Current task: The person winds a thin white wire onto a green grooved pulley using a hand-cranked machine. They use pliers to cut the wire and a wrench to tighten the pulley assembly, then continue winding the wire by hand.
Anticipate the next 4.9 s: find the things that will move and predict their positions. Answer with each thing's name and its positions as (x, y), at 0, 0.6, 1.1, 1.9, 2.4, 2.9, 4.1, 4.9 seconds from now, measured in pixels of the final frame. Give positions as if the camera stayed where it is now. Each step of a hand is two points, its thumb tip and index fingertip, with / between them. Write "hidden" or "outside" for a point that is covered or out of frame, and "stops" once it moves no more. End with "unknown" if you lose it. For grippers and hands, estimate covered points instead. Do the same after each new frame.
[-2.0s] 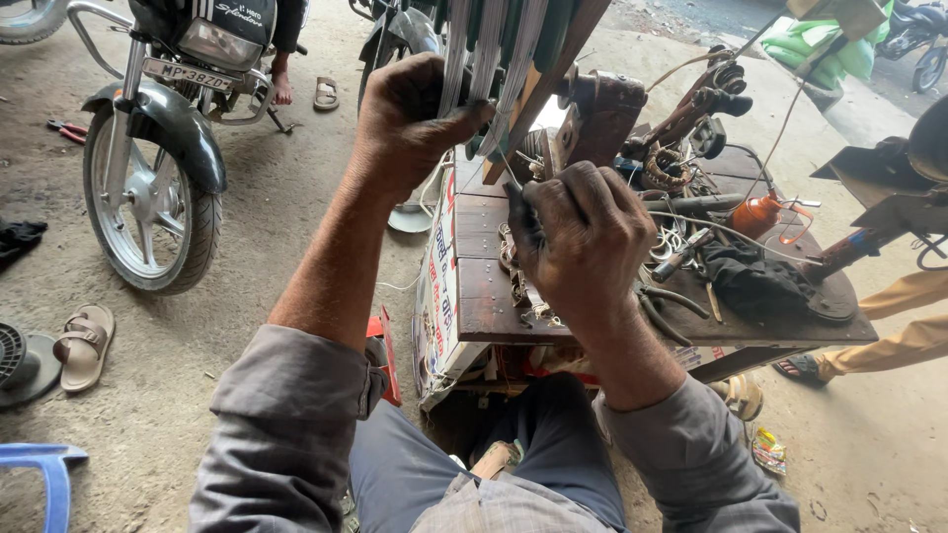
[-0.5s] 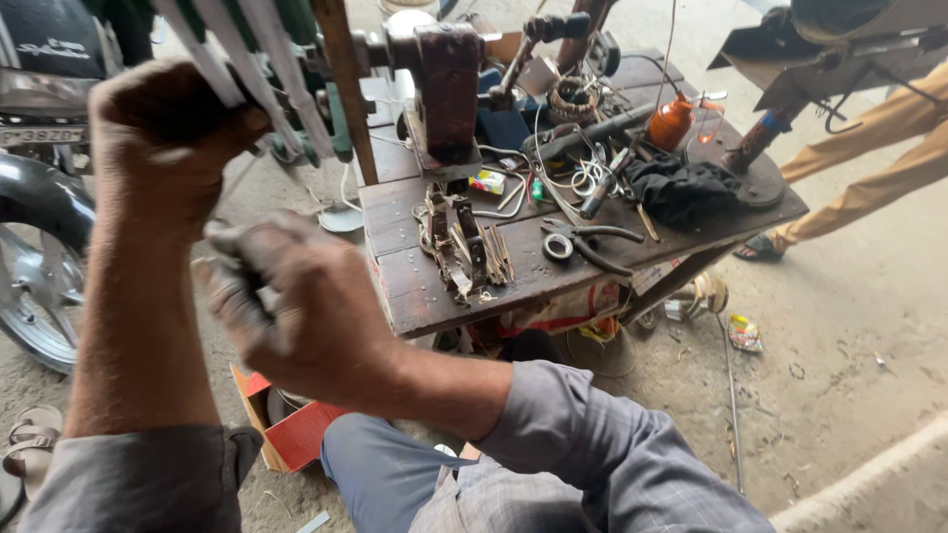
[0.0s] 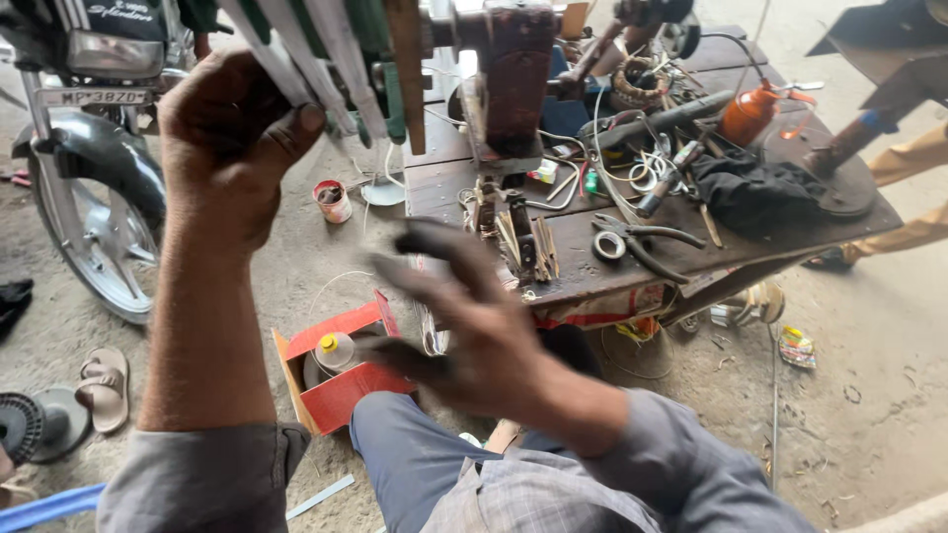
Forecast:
dark-handled pliers: (646, 243) (635, 238) (660, 244) (389, 145) (386, 131) (369, 145) (465, 255) (652, 224)
green grooved pulley with white wire coils and wooden backing: (326, 62) (313, 57) (313, 57) (313, 57) (313, 57) (313, 57) (313, 57) (322, 38)
thin white wire piece: (298, 226) (313, 264) (322, 146) (292, 163) (303, 157) (287, 163) (204, 152) (274, 109)
left hand: (321, 114)/(298, 67) (328, 161)/(301, 151) (315, 181)/(309, 176) (280, 184)/(277, 179) (290, 187)/(288, 185) (273, 189)/(274, 183) (209, 167)/(192, 158) (348, 123)/(320, 81)
right hand: (377, 350)/(383, 264) (638, 267)/(662, 250) (644, 282)/(636, 279) (411, 196)/(438, 205) (408, 179)/(443, 191) (400, 192)/(432, 192) (485, 293)/(493, 270) (646, 226)/(667, 220)

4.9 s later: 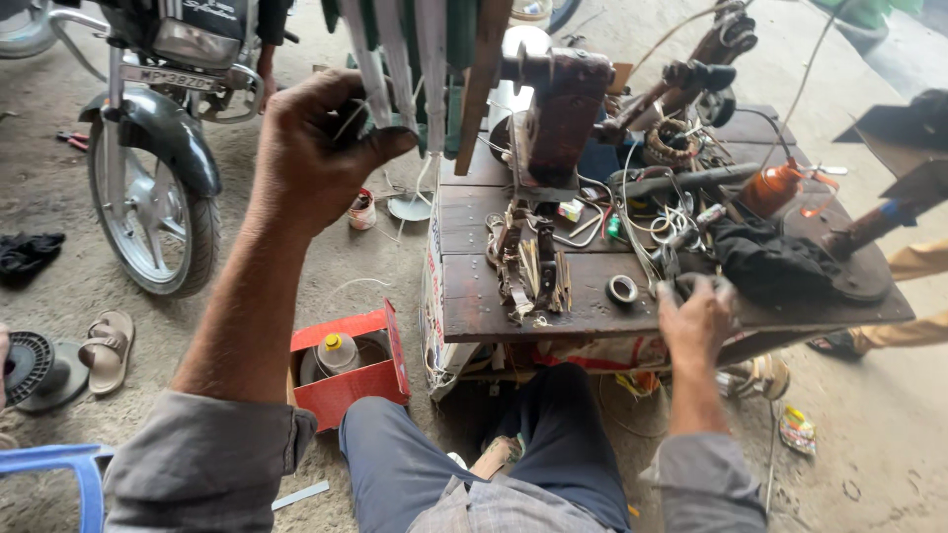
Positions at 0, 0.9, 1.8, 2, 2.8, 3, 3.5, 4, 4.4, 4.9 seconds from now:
dark-handled pliers: (671, 278) (688, 298) stops
green grooved pulley with white wire coils and wooden backing: (415, 67) outside outside (441, 51) (450, 46) (456, 47) (444, 70) (453, 48) (445, 42) (444, 45)
thin white wire piece: (353, 118) (413, 140) (371, 96) (380, 114) (471, 306) (484, 258) (485, 225) (461, 193) (448, 152) (451, 149)
left hand: (413, 140)/(397, 101) (422, 150)/(403, 102) (413, 110)/(413, 99) (422, 116)/(409, 95) (350, 160)/(358, 124) (366, 45)/(392, 84) (380, 49)/(412, 62) (386, 60)/(418, 45) (403, 84)/(397, 63) (410, 82)/(398, 56)
right hand: (665, 279)/(686, 275) (421, 210)/(457, 134) (419, 189)/(457, 77) (428, 197)/(474, 78) (468, 320)/(480, 312) (508, 278)/(523, 278) (520, 260)/(540, 258) (483, 210)/(497, 223) (474, 162)/(493, 172) (479, 164)/(497, 172)

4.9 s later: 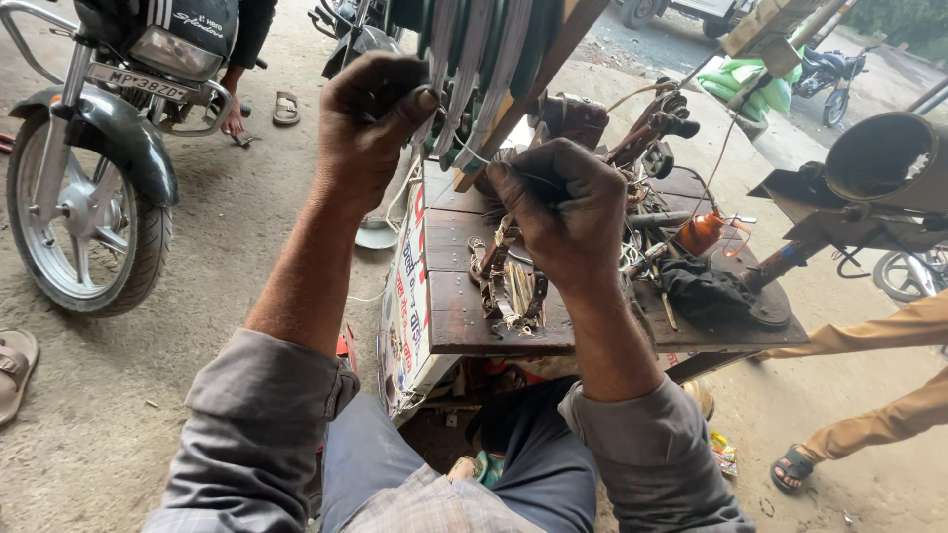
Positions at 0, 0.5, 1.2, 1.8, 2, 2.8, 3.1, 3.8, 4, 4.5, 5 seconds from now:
dark-handled pliers: (641, 316) (641, 316) (641, 316) (641, 316) (641, 316) (641, 316) (633, 307) (467, 174) (456, 147) (451, 132) (442, 140)
green grooved pulley with white wire coils and wooden backing: (481, 71) (485, 82) (470, 66) (458, 70) (456, 79) (475, 88) stops
thin white wire piece: (474, 154) (470, 178) (484, 146) (422, 146) (381, 122) (441, 180) (459, 197) (324, 186) (327, 185) (308, 192) (313, 82)
left hand: (433, 101)/(425, 80) (439, 77)/(428, 66) (403, 76)/(424, 72) (417, 89)/(415, 92) (382, 81)/(391, 77) (397, 145)/(367, 87) (440, 148)/(432, 123) (376, 119)/(365, 114) (377, 123)/(364, 113) (372, 112)/(356, 107) (295, 75)/(297, 72)
right hand: (496, 168)/(509, 176) (476, 187)/(487, 191) (510, 162)/(513, 166) (424, 198)/(409, 183) (326, 192)/(349, 145) (611, 331)/(636, 330) (636, 319)/(638, 328) (459, 225)/(446, 224) (456, 202)/(447, 205) (453, 184)/(452, 195) (429, 192)/(455, 206)

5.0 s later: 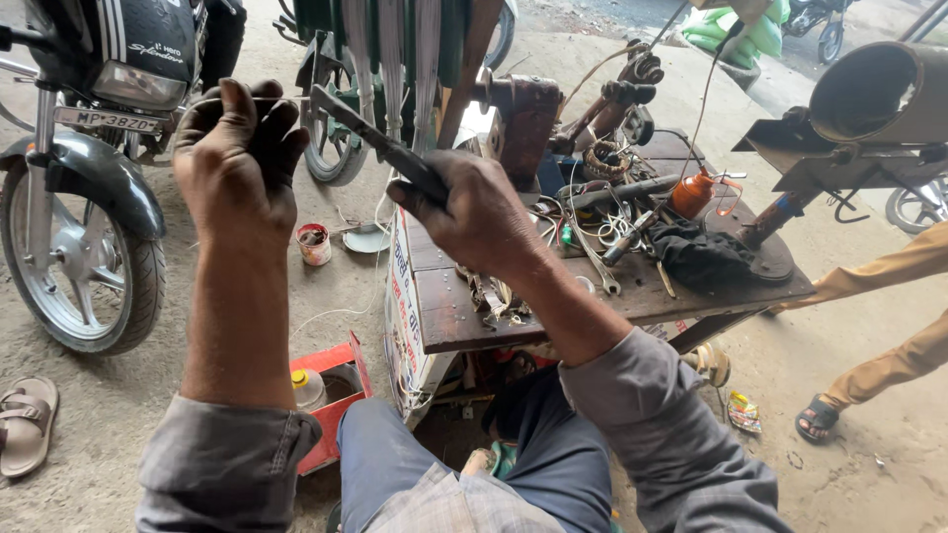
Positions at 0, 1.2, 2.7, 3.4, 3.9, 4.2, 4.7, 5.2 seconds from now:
dark-handled pliers: (381, 144) (636, 398) (477, 198) (462, 203) (470, 205) (469, 218) (481, 236) (644, 300)
green grooved pulley with white wire coils and wooden backing: (388, 62) (388, 62) (392, 88) (398, 105) (387, 100) (399, 124) (421, 139) (394, 108)
thin white wire piece: (259, 99) (567, 255) (539, 281) stops
left hand: (237, 95)/(240, 91) (588, 267)/(556, 244) (383, 192)/(375, 117) (385, 182)/(386, 145) (369, 190)/(364, 164) (372, 203)/(375, 174) (400, 191)/(407, 160) (376, 187)/(381, 151)
right hand: (393, 195)/(424, 205) (614, 418)/(599, 419) (437, 255)/(447, 214) (431, 274)/(435, 252) (438, 251)/(436, 247) (425, 250)/(410, 261) (459, 300)/(441, 278) (622, 313)/(625, 320)

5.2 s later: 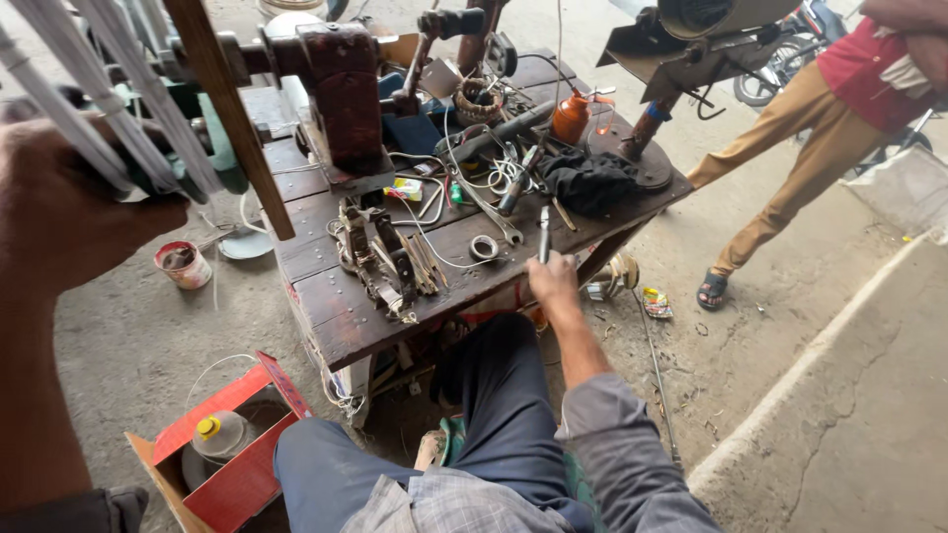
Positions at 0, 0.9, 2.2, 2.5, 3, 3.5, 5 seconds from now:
dark-handled pliers: (545, 237) (519, 232) stops
green grooved pulley with white wire coils and wooden backing: (126, 104) (158, 84) (201, 112) (192, 107) (201, 85) (247, 24) (193, 75)
left hand: (184, 203)/(172, 154) (181, 214)/(164, 189) (196, 194)/(182, 153) (198, 190)/(182, 151) (202, 192)/(176, 166) (225, 164)/(197, 141) (195, 189)/(168, 161)
right hand: (527, 255)/(533, 261) (268, 139)/(270, 112) (277, 110)/(270, 56) (283, 121)/(273, 118) (318, 113)/(281, 7) (298, 90)/(292, 10) (274, 106)/(282, 68)

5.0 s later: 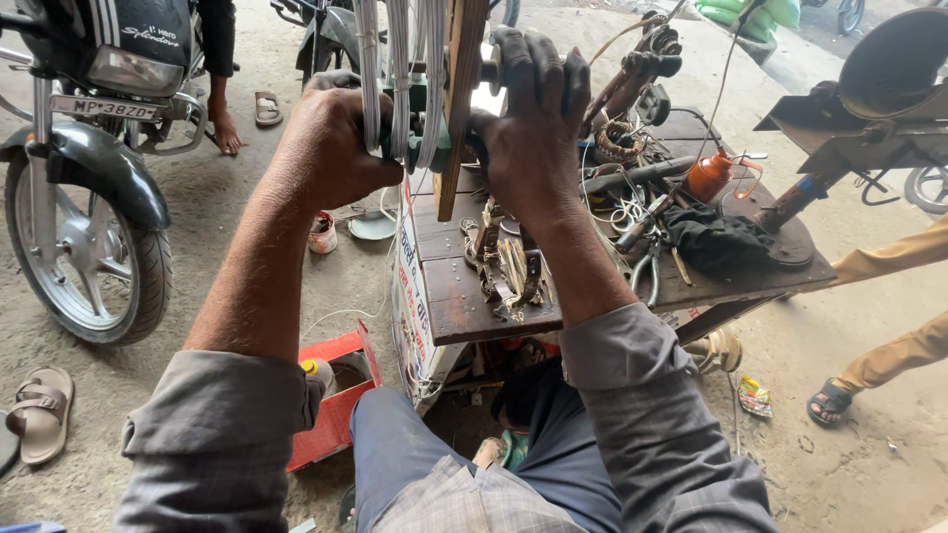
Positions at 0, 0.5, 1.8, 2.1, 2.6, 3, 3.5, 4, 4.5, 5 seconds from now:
green grooved pulley with white wire coils and wooden backing: (407, 81) (400, 77) (392, 82) (394, 89) (395, 93) (395, 96) (393, 96) (386, 94) stops
left hand: (398, 166)/(388, 140) (395, 164)/(379, 147) (392, 166)/(390, 135) (386, 172)/(385, 137) (389, 172)/(388, 137) (385, 179)/(388, 139) (384, 174)/(389, 133) (381, 177)/(384, 139) stops
right hand: (477, 113)/(494, 85) (477, 107)/(504, 48) (470, 103)/(504, 44) (468, 114)/(498, 62) (471, 111)/(498, 54) (473, 106)/(483, 79) (467, 116)/(492, 94) (461, 105)/(493, 58) (458, 105)/(491, 76) (461, 116)/(495, 91)

